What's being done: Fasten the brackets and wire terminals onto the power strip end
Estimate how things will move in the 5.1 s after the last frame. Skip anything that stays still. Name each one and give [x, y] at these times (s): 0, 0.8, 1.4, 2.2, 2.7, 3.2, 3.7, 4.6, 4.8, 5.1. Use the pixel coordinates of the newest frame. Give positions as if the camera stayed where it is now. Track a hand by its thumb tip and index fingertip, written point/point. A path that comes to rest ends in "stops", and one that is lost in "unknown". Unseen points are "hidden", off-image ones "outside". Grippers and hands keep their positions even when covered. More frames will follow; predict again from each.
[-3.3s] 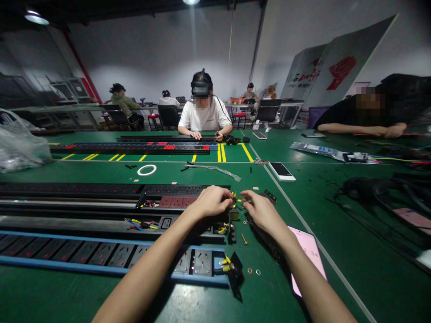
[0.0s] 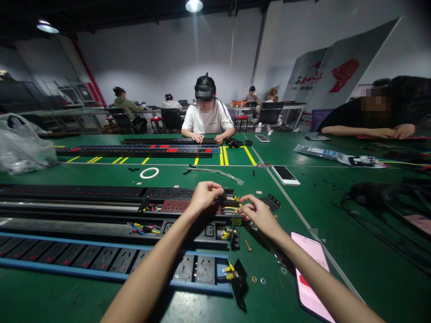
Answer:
left hand: [225, 190]/[223, 190] [225, 194]/[226, 194] [225, 194]/[226, 194] [228, 197]/[229, 197] [234, 207]/[236, 207] [236, 213]/[236, 211] [239, 211]/[239, 209] [241, 208]/[243, 205] [239, 206]/[243, 206] [239, 211]/[244, 210]
right hand: [239, 207]/[239, 204] [244, 211]/[238, 206] [239, 207]/[236, 206] [241, 211]/[238, 210] [239, 209]/[237, 208] [241, 208]/[239, 209] [240, 208]/[238, 207] [240, 209]/[235, 204] [246, 209]/[239, 200] [260, 207]/[253, 206]

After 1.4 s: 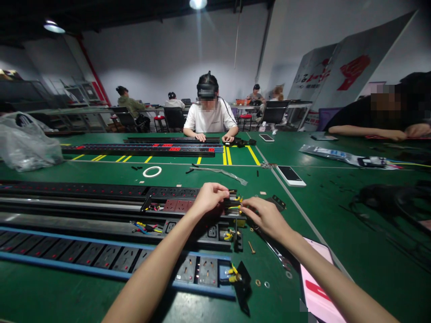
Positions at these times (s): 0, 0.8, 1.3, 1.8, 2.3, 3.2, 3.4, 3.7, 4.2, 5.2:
left hand: [228, 194]/[229, 195] [231, 197]/[232, 198] [237, 208]/[239, 208] [239, 214]/[239, 212] [242, 212]/[242, 210] [244, 209]/[246, 206] [242, 207]/[246, 207] [242, 212]/[247, 211] [243, 210]/[247, 206] [244, 209]/[245, 207]
right hand: [242, 208]/[239, 206] [244, 212]/[241, 211] [242, 210]/[240, 209] [244, 209]/[242, 210] [244, 209]/[241, 208] [244, 210]/[238, 205] [250, 210]/[242, 201] [264, 208]/[256, 207] [263, 206]/[257, 205] [248, 208]/[252, 212]

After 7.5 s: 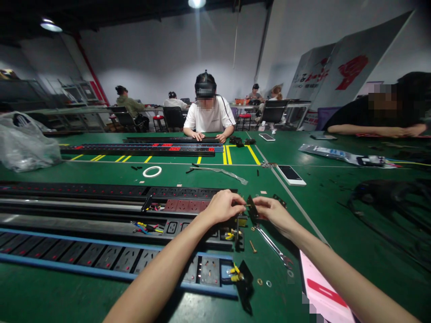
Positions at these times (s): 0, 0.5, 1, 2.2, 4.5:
left hand: [245, 209]/[246, 206] [245, 209]/[246, 207] [243, 208]/[247, 194] [254, 221]/[247, 199] [253, 222]/[246, 198]
right hand: [249, 208]/[249, 205] [246, 209]/[245, 204] [247, 213]/[245, 205] [247, 215]/[243, 208] [284, 261]/[285, 257]

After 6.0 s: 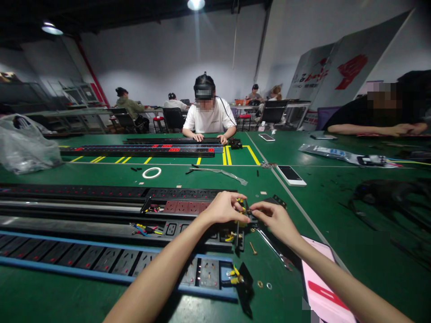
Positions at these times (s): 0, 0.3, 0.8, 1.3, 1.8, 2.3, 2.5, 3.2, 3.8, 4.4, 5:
right hand: [252, 210]/[249, 209] [252, 209]/[249, 207] [250, 210]/[250, 207] [251, 212]/[250, 205] [251, 212]/[249, 206] [258, 214]/[254, 211] [261, 230]/[255, 231] [260, 216]/[256, 218] [253, 212]/[249, 210] [252, 211]/[248, 209] [260, 217]/[249, 209]

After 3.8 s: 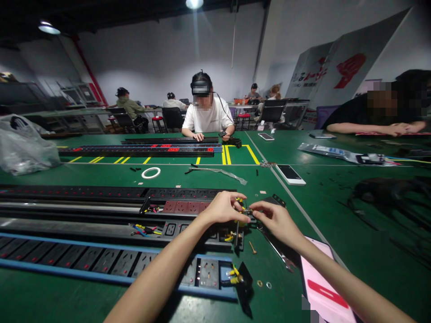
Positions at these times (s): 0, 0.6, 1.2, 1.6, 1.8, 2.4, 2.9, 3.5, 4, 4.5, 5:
right hand: [253, 211]/[248, 209] [251, 211]/[247, 209] [260, 216]/[248, 208] [263, 218]/[249, 209] [262, 217]/[249, 210] [257, 212]/[248, 210] [250, 211]/[248, 209] stops

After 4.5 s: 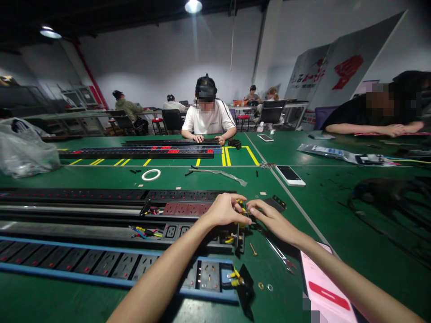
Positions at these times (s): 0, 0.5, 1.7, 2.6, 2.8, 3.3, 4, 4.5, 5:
silver combination wrench: [273, 247] [273, 247] [271, 244] [274, 202] [272, 203] [274, 206] [268, 210] [263, 217] [263, 227]
right hand: [250, 210]/[247, 212] [249, 213]/[247, 213] [279, 251]/[276, 243] [268, 205]/[265, 197] [268, 205]/[265, 199] [264, 207]/[269, 205] [262, 207]/[261, 211] [258, 217]/[256, 218] [259, 227]/[253, 223]

